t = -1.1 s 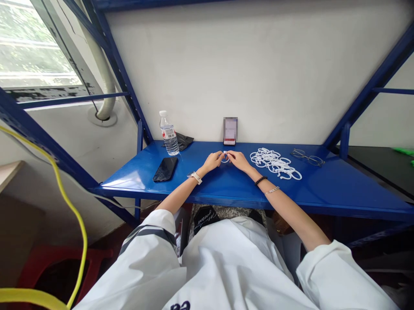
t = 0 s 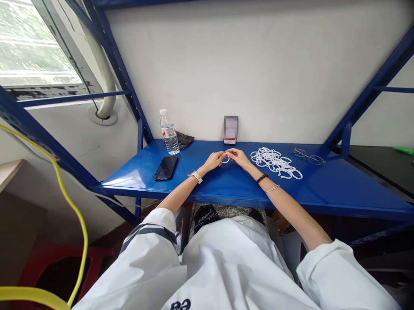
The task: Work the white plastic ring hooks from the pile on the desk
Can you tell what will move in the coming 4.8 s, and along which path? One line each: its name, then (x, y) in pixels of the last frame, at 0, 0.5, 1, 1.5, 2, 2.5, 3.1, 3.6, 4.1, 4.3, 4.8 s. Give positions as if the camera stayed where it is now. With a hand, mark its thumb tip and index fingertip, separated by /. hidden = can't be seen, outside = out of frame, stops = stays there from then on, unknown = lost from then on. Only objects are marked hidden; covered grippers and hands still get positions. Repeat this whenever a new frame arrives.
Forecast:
left hand: (226, 153)/(225, 160) (230, 155)/(227, 157) (229, 155)/(226, 155) (230, 156)/(227, 154) (231, 159)/(228, 155) (230, 156)/(227, 152) (229, 156)/(227, 150) (230, 157)/(227, 153) stops

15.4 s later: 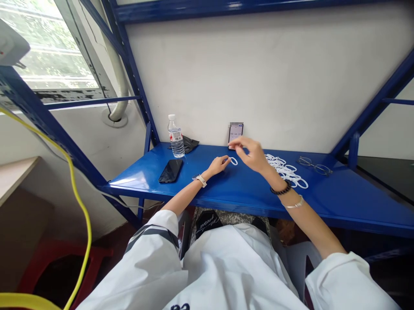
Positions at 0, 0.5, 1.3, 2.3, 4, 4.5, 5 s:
right hand: (236, 149)/(229, 148) (230, 163)/(233, 161) (235, 159)/(235, 165) (232, 162)/(230, 160) unknown

